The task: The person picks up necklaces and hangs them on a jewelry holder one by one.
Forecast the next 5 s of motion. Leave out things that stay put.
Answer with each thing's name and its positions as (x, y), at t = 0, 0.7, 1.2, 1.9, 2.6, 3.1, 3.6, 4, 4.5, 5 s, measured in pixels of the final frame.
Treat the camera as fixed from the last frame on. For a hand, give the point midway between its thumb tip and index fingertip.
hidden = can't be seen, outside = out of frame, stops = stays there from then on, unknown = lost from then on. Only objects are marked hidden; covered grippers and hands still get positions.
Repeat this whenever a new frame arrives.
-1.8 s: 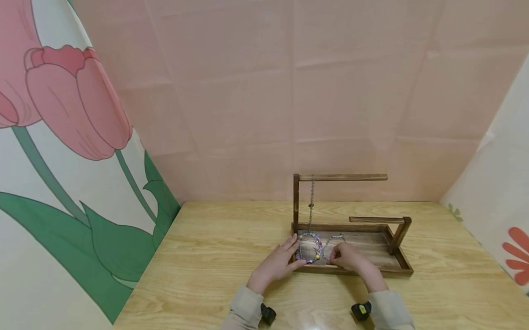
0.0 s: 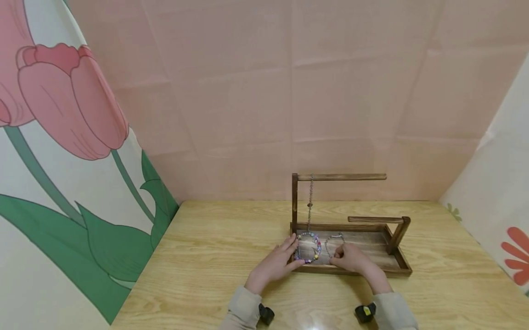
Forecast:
thin silver chain necklace: (334, 245) (333, 246) (332, 247) (332, 245) (331, 243) (331, 241) (329, 238) (326, 233) (326, 227) (326, 223)
right hand: (346, 262) (342, 254) (341, 245) (341, 235) (339, 231) (337, 227) (336, 222) (335, 216) (337, 208) (339, 204)

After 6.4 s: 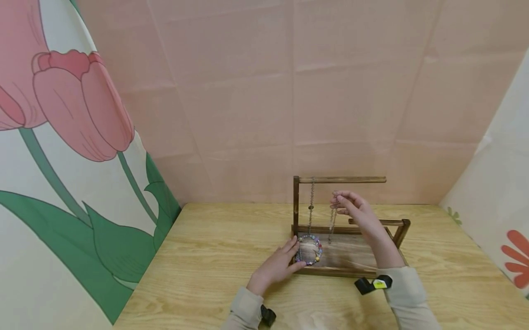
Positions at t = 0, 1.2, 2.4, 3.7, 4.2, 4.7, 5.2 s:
thin silver chain necklace: (333, 218) (344, 214) (358, 212) (376, 210) (381, 208) (386, 204) (384, 201)
right hand: (345, 196) (358, 192) (374, 189) (395, 188) (399, 185) (401, 182) (401, 179)

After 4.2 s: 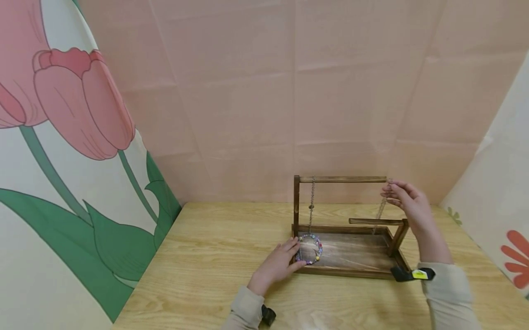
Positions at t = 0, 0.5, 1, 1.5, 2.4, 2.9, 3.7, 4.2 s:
thin silver chain necklace: (381, 208) (386, 204) (385, 201) (384, 199) (379, 197) (374, 196) (367, 197) (363, 198)
right hand: (400, 185) (402, 182) (402, 178) (399, 176) (391, 172) (388, 171) (380, 173) (376, 173)

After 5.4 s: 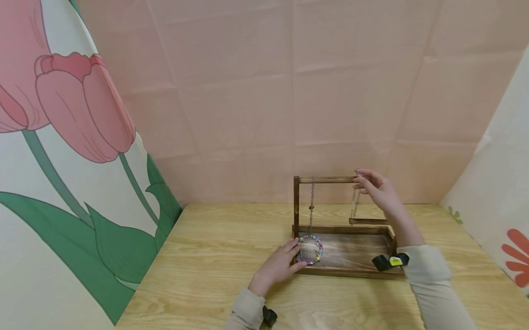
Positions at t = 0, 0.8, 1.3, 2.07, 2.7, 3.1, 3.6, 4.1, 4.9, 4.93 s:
thin silver chain necklace: (355, 199) (350, 200) (345, 201) (341, 202) (339, 203) stops
right hand: (366, 174) (361, 175) (358, 176) (354, 179) (351, 182) (350, 186) (351, 188) (350, 190) stops

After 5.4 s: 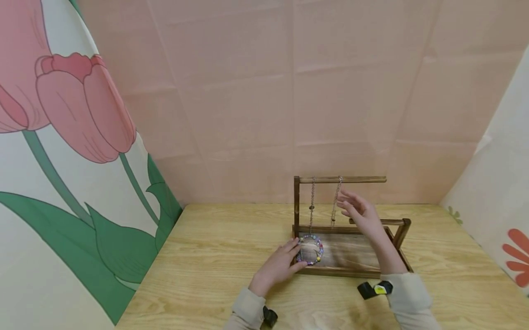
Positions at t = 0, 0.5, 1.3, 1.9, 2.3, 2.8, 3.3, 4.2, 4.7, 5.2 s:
right hand: (353, 197) (352, 202) (351, 210) (344, 216) (342, 218) (339, 222) (334, 229) (327, 241) (324, 245) (325, 249)

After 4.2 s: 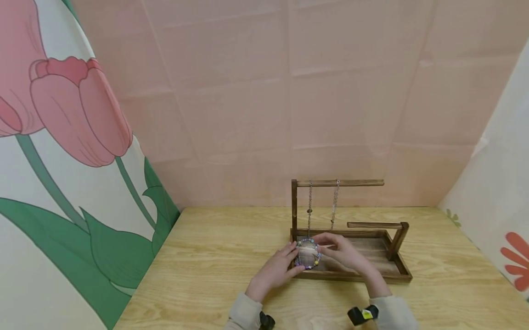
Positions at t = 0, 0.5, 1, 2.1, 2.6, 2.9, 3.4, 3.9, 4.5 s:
right hand: (325, 244) (322, 249) (323, 253) (324, 261) (324, 262) (326, 263) (330, 263) (331, 260) (329, 256)

